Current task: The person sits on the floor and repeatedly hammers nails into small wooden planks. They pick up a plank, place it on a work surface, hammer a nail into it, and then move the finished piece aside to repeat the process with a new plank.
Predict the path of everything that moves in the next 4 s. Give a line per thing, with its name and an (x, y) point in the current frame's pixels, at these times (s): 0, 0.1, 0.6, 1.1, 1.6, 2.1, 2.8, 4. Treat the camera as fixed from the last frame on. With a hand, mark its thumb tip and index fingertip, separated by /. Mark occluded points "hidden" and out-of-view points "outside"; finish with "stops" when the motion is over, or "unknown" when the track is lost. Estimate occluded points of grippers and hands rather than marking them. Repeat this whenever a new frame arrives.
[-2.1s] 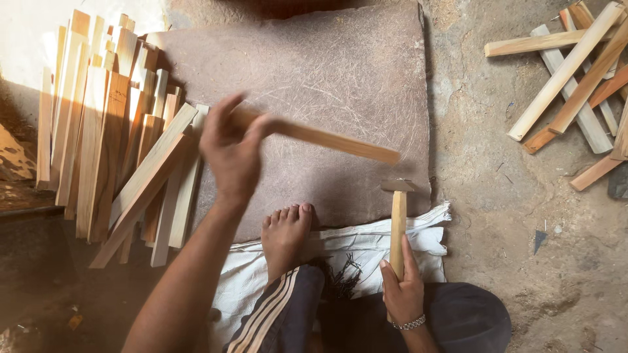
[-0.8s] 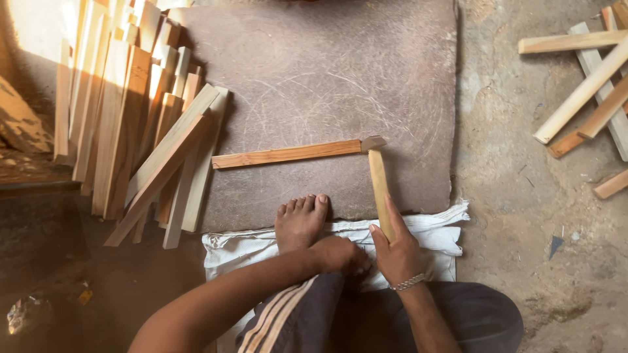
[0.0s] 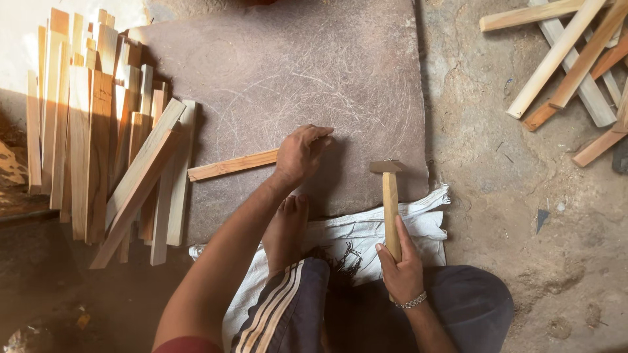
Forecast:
hammer with wooden handle: (391, 204) (392, 202) (389, 201) (361, 166) (352, 163) (393, 206) (384, 203) (377, 193)
orange-brown wooden plank: (257, 161) (258, 159) (256, 157) (258, 157) (261, 155) (265, 149) (381, 171) hidden
pale cream wooden plank: (182, 175) (182, 175) (182, 175) (182, 175) (182, 175) (182, 175) (182, 175) (175, 163)
left hand: (326, 139)/(328, 134) (326, 138)/(328, 132) (328, 136)/(330, 135) (330, 142)/(320, 106) (319, 138)/(314, 99) (268, 159)/(271, 140) (367, 179)/(361, 179) (174, 196)/(155, 196)
right hand: (378, 244)/(400, 213) (378, 245)/(400, 215) (375, 242)/(399, 212) (357, 213)/(375, 183) (353, 212)/(367, 180) (378, 250)/(396, 220) (372, 240)/(389, 212) (371, 231)/(382, 201)

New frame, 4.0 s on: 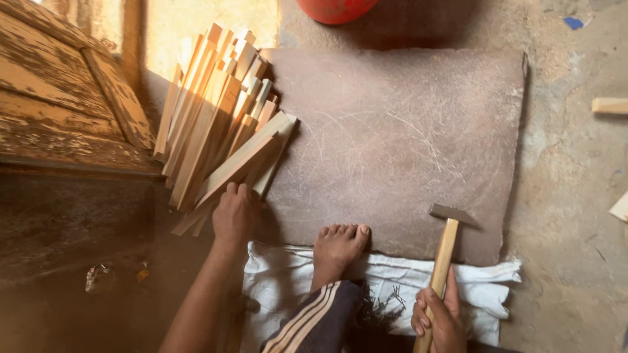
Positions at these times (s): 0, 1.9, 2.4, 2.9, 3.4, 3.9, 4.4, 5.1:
hammer with wooden handle: (444, 255) (444, 251) (459, 257) (461, 254) (458, 252) (445, 227) (448, 231) (478, 245)
pale cream wooden plank: (267, 176) (387, 198) (359, 188) (358, 179) (355, 179) (352, 181) (358, 179) (405, 135)
left hand: (258, 204)/(244, 199) (421, 291)/(418, 278) (398, 214)/(403, 213) (423, 182)/(429, 176) (422, 186)/(428, 181) (422, 190)/(426, 150) (414, 188)/(424, 150) (385, 111)/(371, 78)
right hand: (429, 291)/(446, 264) (457, 295)/(480, 274) (435, 297)/(466, 274) (437, 291)/(467, 270) (436, 289)/(465, 266) (433, 267)/(458, 241) (435, 277)/(456, 254) (451, 272)/(479, 255)

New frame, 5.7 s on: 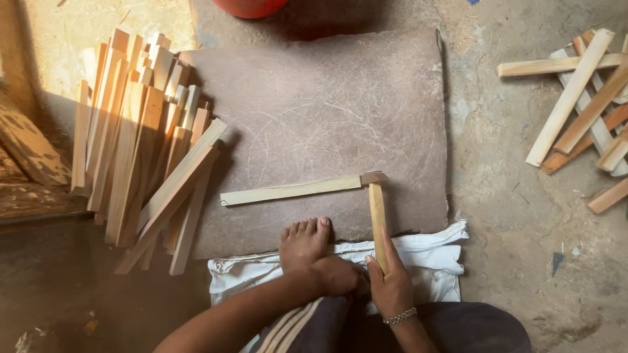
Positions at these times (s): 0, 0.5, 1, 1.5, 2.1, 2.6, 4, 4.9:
hammer with wooden handle: (378, 216) (371, 210) (406, 232) (403, 231) (402, 229) (388, 211) (394, 232) (402, 236)
pale cream wooden plank: (290, 190) (279, 185) (277, 184) (278, 186) (276, 183) (273, 182) (351, 132) hidden
left hand: (332, 236)/(325, 227) (365, 288)/(363, 285) (341, 215)/(353, 209) (340, 171)/(337, 171) (338, 167)/(343, 164) (343, 173)/(343, 150) (338, 147)/(336, 146) (181, 193)/(171, 188)
right hand: (371, 260)/(387, 233) (364, 253)/(381, 222) (392, 268)/(414, 241) (389, 269)/(411, 243) (388, 268)/(411, 242) (384, 261)/(401, 231) (379, 270)/(400, 243) (386, 269)/(408, 241)

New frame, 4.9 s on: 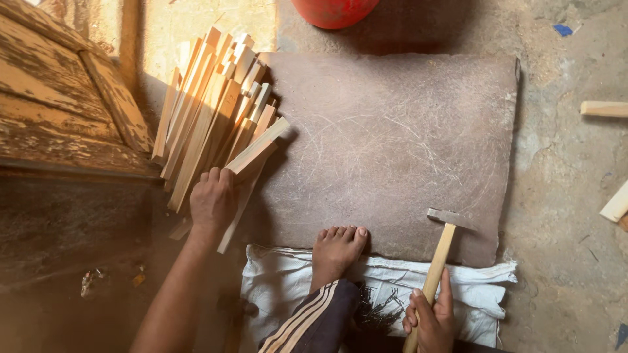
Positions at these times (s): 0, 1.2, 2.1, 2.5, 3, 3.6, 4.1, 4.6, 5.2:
hammer with wooden handle: (439, 263) (444, 232) (448, 258) (445, 258) (446, 262) (448, 259) (432, 232) (458, 223) (439, 284)
reddish-orange wooden plank: (228, 188) (336, 169) (336, 169) (336, 169) (333, 171) (328, 169) (327, 171) (329, 167) (319, 198)
left hand: (236, 184)/(229, 178) (360, 251)/(351, 227) (390, 293)/(391, 294) (380, 223)/(393, 226) (396, 177)/(394, 177) (394, 172)/(396, 172) (395, 180)/(399, 150) (392, 176)/(391, 136) (393, 189)/(395, 175)
right hand: (416, 293)/(444, 269) (418, 268)/(451, 247) (420, 294)/(453, 272) (418, 290)/(450, 268) (420, 292)/(453, 271) (420, 293)/(455, 272) (419, 277)/(444, 252) (428, 264)/(458, 248) (432, 258)/(462, 240)

